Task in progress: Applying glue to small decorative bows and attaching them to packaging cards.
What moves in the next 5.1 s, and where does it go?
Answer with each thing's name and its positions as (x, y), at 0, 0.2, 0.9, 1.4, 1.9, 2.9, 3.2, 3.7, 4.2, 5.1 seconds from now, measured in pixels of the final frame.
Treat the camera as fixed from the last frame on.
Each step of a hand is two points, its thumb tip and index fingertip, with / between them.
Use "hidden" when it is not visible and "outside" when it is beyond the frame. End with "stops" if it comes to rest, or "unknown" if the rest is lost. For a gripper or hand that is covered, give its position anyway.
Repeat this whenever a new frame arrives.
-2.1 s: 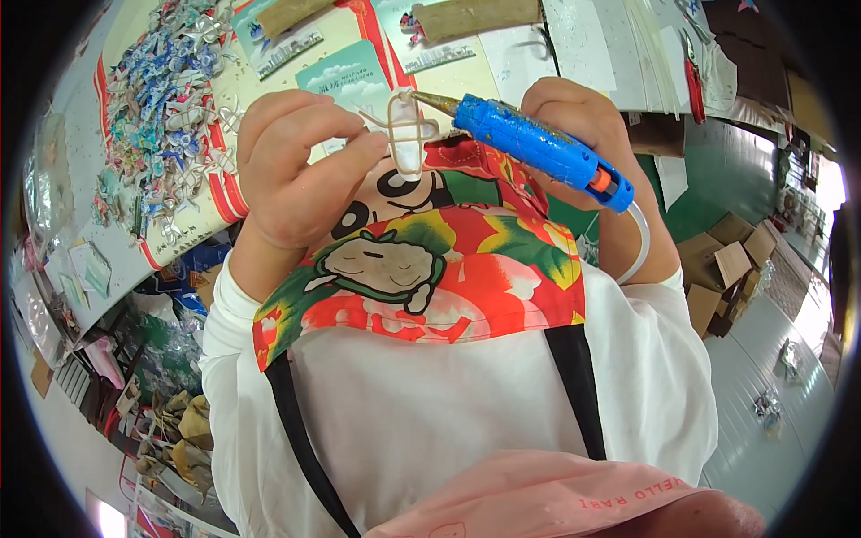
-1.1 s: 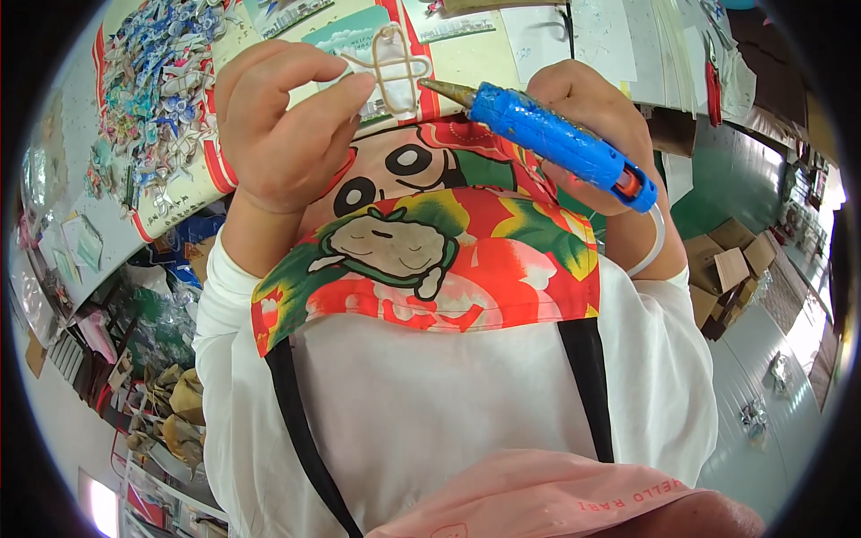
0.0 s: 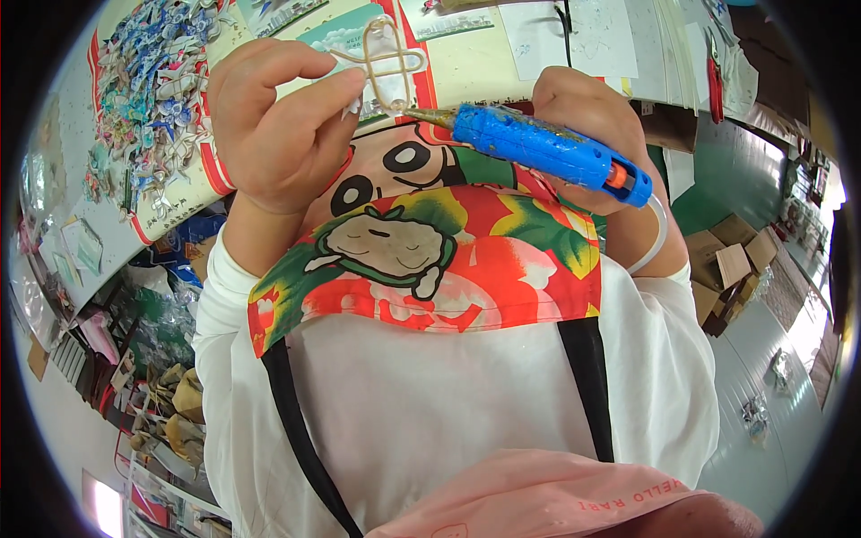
blue hot glue gun: (541, 145) (529, 125) (603, 30) (633, 58) stops
pink and purple kite-shaped bow: (386, 65) (352, 42) (337, 46) (354, 58) (373, 77) (377, 84) (378, 82) (375, 86) (374, 89) (379, 82)
left hand: (344, 83)/(354, 79) (333, 69)/(330, 54) (304, 71)/(326, 62) (308, 103)/(326, 97) (330, 73)/(333, 69) (350, 84)/(346, 75) (347, 81)/(340, 60) (303, 67)/(305, 36) (320, 144)/(326, 114) (345, 86)/(338, 68)
right hand: (534, 160)/(532, 128) (556, 137)/(555, 110) (588, 34)/(593, 12) (391, 48)/(389, 39) (396, 55)/(395, 53) (402, 67)/(403, 60) (399, 70)/(402, 61) (413, 70)/(412, 58) (452, 108)/(435, 88) (406, 62)/(403, 55)

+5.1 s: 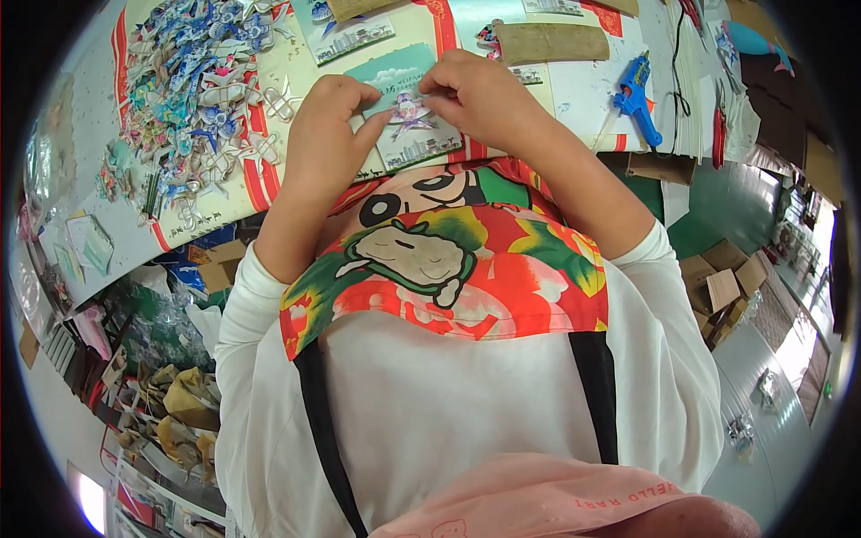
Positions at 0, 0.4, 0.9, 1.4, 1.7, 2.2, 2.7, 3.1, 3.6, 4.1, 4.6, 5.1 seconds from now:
pink and purple kite-shaped bow: (408, 112) (406, 109) (404, 107) (405, 110) (403, 111) (401, 108) (401, 108) (401, 108) (397, 99) (388, 103) (309, 52) (291, 36)
teal packaging card: (405, 108) (405, 108) (405, 108) (405, 108) (405, 108) (405, 108) (405, 108) (405, 108) (401, 98) (394, 102) (308, 44) (283, 20)
left hand: (378, 114)/(373, 97) (381, 112)/(373, 98) (377, 111)/(369, 95) (340, 88)/(335, 62) (353, 87)/(348, 66) (349, 88)/(339, 78) (342, 89)/(334, 80) (342, 81)/(334, 79) (332, 86)/(338, 71) (318, 86)/(323, 74) (227, 51)/(235, 35) (214, 33)/(225, 17)

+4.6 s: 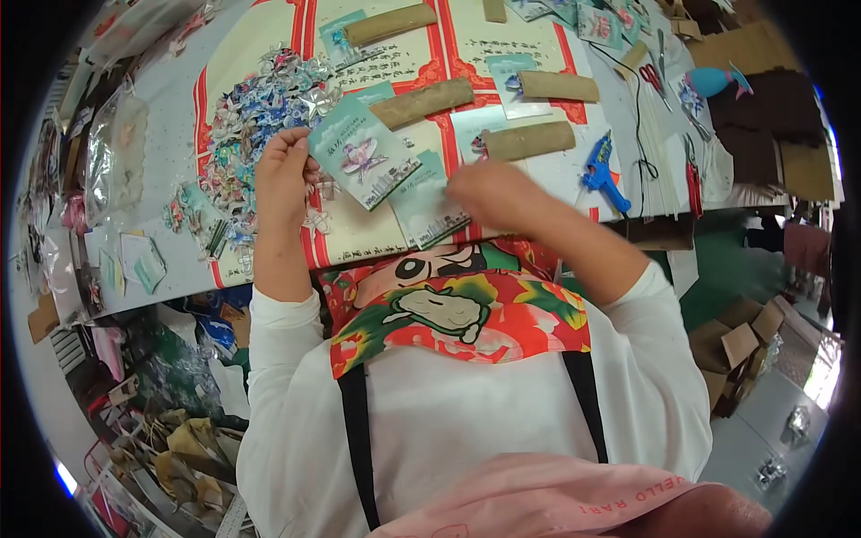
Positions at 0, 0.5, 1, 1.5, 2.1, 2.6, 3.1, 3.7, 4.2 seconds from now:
pink and purple kite-shaped bow: (361, 156) (349, 142) (355, 129) (357, 75) (355, 47) (354, 55) stops
teal packaging card: (362, 152) (344, 130) (346, 113) (350, 65) (357, 52) (360, 62) stops
flat bamboo strip weight: (390, 24) (372, 39) (336, 49) (362, 42) (395, 35) (382, 42) (387, 40) (382, 38) (381, 37)
left hand: (303, 144)/(309, 133) (293, 126)/(300, 115) (295, 109)/(302, 99) (308, 46)/(313, 40) (329, 22)/(335, 20) (336, 33)/(339, 34) (332, 49)/(333, 50) (340, 49)/(339, 44) (321, 44)/(321, 44)
right hand: (467, 200)/(464, 194) (385, 31)/(377, 7) (350, 61)/(359, 59) (366, 44)/(375, 39) (421, 58)/(422, 44) (407, 56)/(420, 44) (416, 63)/(411, 50) (413, 58)/(412, 44) (411, 56)/(409, 43)

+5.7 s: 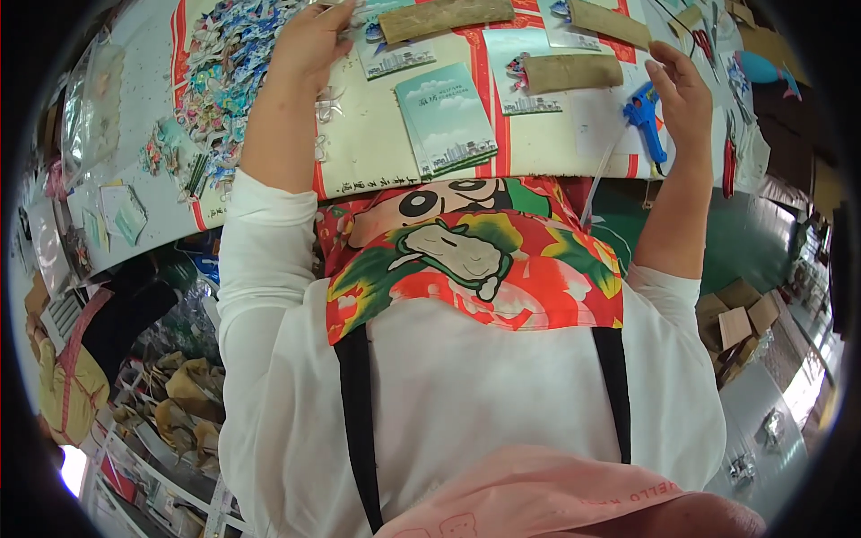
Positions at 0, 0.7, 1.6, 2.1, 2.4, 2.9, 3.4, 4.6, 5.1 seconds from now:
blue hot glue gun: (643, 116) (633, 96) (563, 147) (569, 147) (561, 145) (557, 154) (562, 153) (619, 110) (633, 123)
blue and white kite-shaped bow: hidden (424, 90) (493, 112) (492, 110) (490, 107) (460, 89) hidden (403, 86) (447, 101)
left hand: (336, 6)/(343, 4) (411, 96)/(415, 92) (481, 120)/(481, 127) (482, 118)/(482, 126) (480, 118)/(479, 122) (450, 98)/(448, 101) unknown
right hand: (654, 66)/(655, 48) (639, 120)/(647, 99) (569, 170)/(557, 142) (574, 171)/(563, 142) (573, 170)/(562, 142) (569, 176)/(559, 145) (569, 174)/(561, 152) (637, 137)/(640, 116) (512, 95)/(504, 75)

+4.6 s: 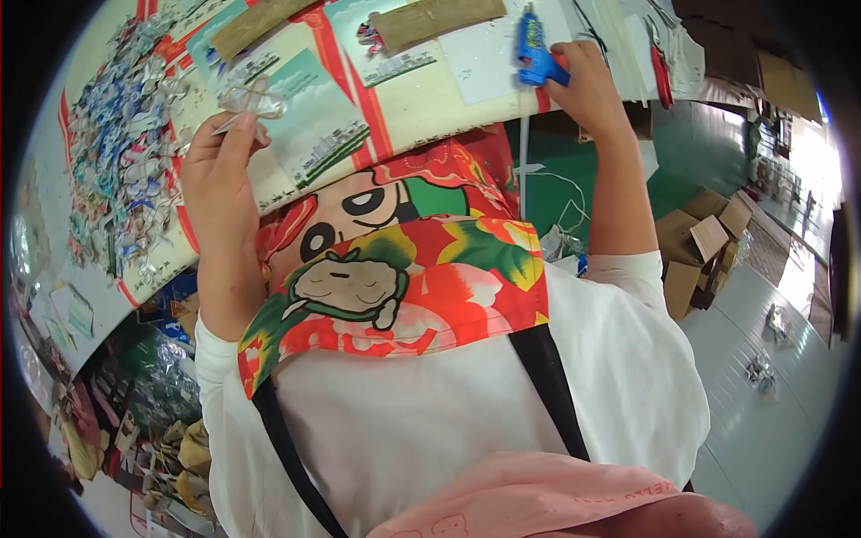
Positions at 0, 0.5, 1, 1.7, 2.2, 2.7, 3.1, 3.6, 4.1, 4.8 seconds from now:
blue hot glue gun: (534, 56) (552, 67) stops
blue and white kite-shaped bow: (252, 102) (296, 105) (327, 85) (319, 124) (328, 130) (326, 125) (320, 125) (328, 143) (297, 7) outside
teal packaging card: (307, 118) (307, 118) (307, 118) (307, 118) (307, 118) (307, 118) (307, 118) (316, 131) outside outside
left hand: (247, 116)/(252, 109) (283, 130)/(285, 116) (300, 148)/(274, 116) (283, 151)/(265, 118) (302, 142)/(296, 133) (295, 132)/(281, 114) (264, 120)/(256, 104) (278, 123)/(272, 111) outside outside
right hand: (562, 83)/(562, 58) (376, 71)/(363, 48) (348, 71)/(355, 72) (333, 103)/(334, 99) (340, 107)/(340, 103) (343, 104)/(342, 99) (341, 100)/(340, 93) (350, 123)/(347, 114) outside outside

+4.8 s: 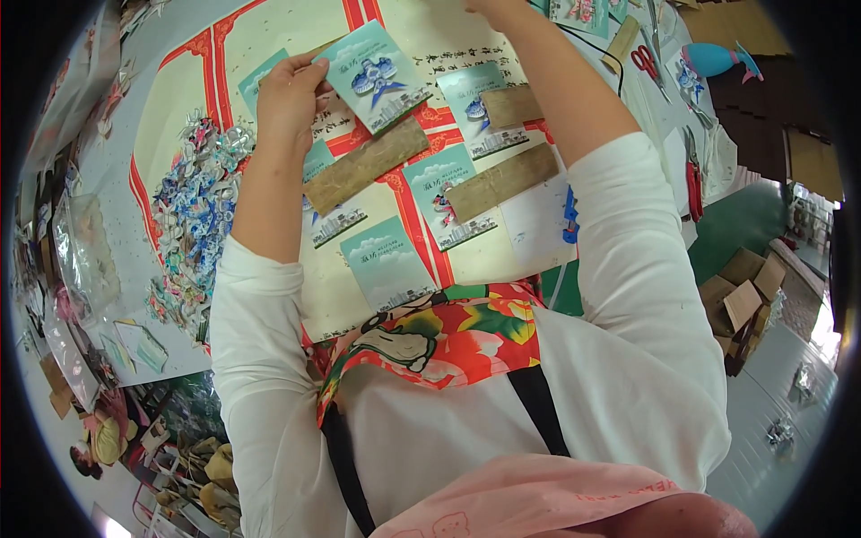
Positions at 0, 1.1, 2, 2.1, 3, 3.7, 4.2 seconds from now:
blue and white kite-shaped bow: (375, 75) (266, 86) (278, 114) (282, 113) (399, 81) hidden hidden
teal packaging card: (373, 75) (277, 89) (292, 117) (296, 117) (383, 98) (358, 76) (345, 90)
flat bamboo strip weight: (312, 55) (312, 55) (312, 55) (312, 55) (312, 55) (301, 83) (284, 78)
left hand: (325, 65)/(323, 63) (217, 99)/(216, 93) (227, 123)/(225, 118) (231, 122)/(229, 116) (340, 65)/(340, 53) (296, 120)/(274, 74) (285, 113)/(261, 72)
right hand: outside outside (480, 67)/(470, 65) (476, 72)/(466, 72) (412, 51)/(410, 46) (402, 32)/(393, 31) (350, 24)/(345, 27)

